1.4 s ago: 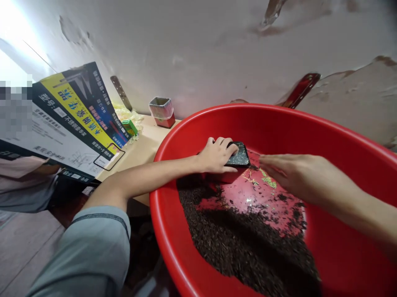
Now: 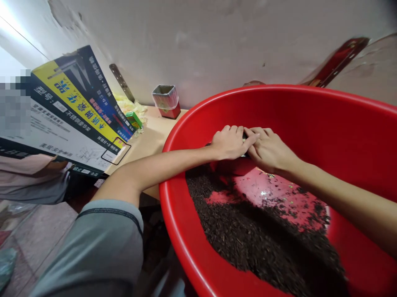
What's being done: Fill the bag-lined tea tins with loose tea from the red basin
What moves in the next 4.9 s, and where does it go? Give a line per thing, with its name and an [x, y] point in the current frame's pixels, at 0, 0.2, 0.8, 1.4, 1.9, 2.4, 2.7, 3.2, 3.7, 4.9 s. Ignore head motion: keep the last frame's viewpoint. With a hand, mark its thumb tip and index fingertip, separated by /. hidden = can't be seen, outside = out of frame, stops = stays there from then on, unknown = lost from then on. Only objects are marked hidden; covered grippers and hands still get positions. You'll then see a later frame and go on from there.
left hand: [256, 135]/[242, 134] [256, 135]/[243, 130] [242, 138]/[243, 134] [242, 140]/[236, 142] [239, 138]/[228, 134] [245, 159]/[231, 128] [242, 163]/[235, 129] [239, 161]/[233, 130] [246, 157]/[238, 124] [233, 160]/[241, 125]
right hand: [245, 143]/[240, 129] [244, 142]/[241, 128] [242, 136]/[243, 131] [244, 133]/[244, 132] [241, 134]/[242, 134] [250, 127]/[242, 131] [249, 139]/[246, 128] [252, 150]/[252, 128] [252, 156]/[251, 130] [255, 161]/[256, 133]

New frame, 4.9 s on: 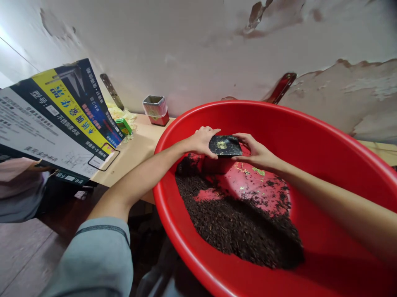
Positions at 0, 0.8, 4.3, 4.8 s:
red tea tin with clear bag liner: [156, 110] [156, 110] [158, 109] [146, 93]
left hand: [216, 159]/[221, 130] [220, 164]/[223, 134] [163, 112]/[159, 103] [142, 96]/[141, 94]

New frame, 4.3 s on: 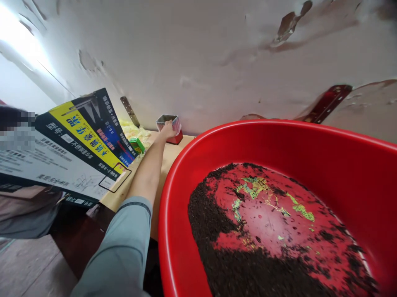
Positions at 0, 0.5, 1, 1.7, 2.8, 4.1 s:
red tea tin with clear bag liner: [171, 129] [158, 117] [288, 187] [261, 186] [261, 186] [257, 185]
left hand: [176, 132]/[172, 122] [154, 120]/[153, 117] [248, 169]/[256, 174] [228, 151]/[244, 155] [228, 155]/[235, 156] [253, 155]/[244, 169]

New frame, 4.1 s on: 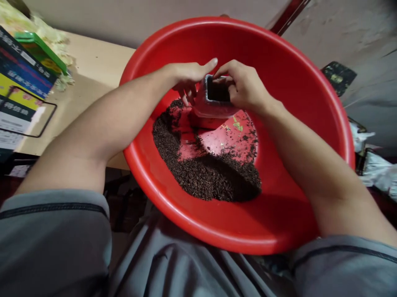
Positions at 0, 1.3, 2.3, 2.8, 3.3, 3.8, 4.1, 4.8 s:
red tea tin with clear bag liner: [215, 101] hidden [210, 104] [208, 102] [205, 103] [205, 103] [205, 104] [208, 105]
right hand: [218, 81]/[212, 76] [162, 113]/[159, 117] [153, 139]/[152, 140] [157, 125]/[158, 132] [235, 33]/[217, 45] [227, 40]/[221, 58] [197, 69]/[203, 69] [157, 145]/[157, 130]

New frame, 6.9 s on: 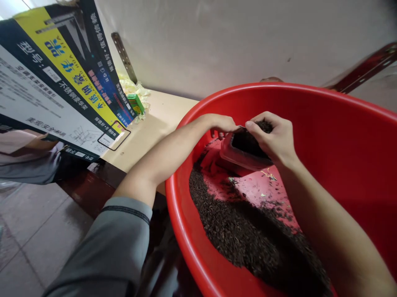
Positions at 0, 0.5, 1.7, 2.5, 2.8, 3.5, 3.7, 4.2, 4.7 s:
left hand: [241, 134]/[235, 137] [242, 135]/[233, 138] [242, 135]/[234, 138] [241, 135]/[232, 138] [254, 128]/[240, 131] [254, 122]/[236, 133] [252, 123]/[236, 133] [253, 123]/[238, 134] [256, 122]/[235, 133]
right hand: [247, 123]/[251, 128] [237, 140]/[245, 142] [190, 179]/[191, 166] [189, 176]/[190, 184] [197, 165]/[199, 175] [264, 110]/[263, 118] [257, 117]/[257, 118] [238, 136]/[243, 136] [199, 191]/[198, 172]

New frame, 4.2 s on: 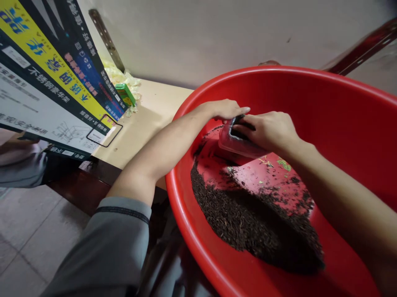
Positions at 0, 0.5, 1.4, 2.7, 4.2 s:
red tea tin with clear bag liner: [241, 140] [250, 139] [250, 139] [245, 140] [250, 139]
right hand: [236, 125]/[242, 125] [199, 184]/[196, 165] [187, 179]/[196, 191] [242, 124]/[246, 131] [192, 185]/[198, 193]

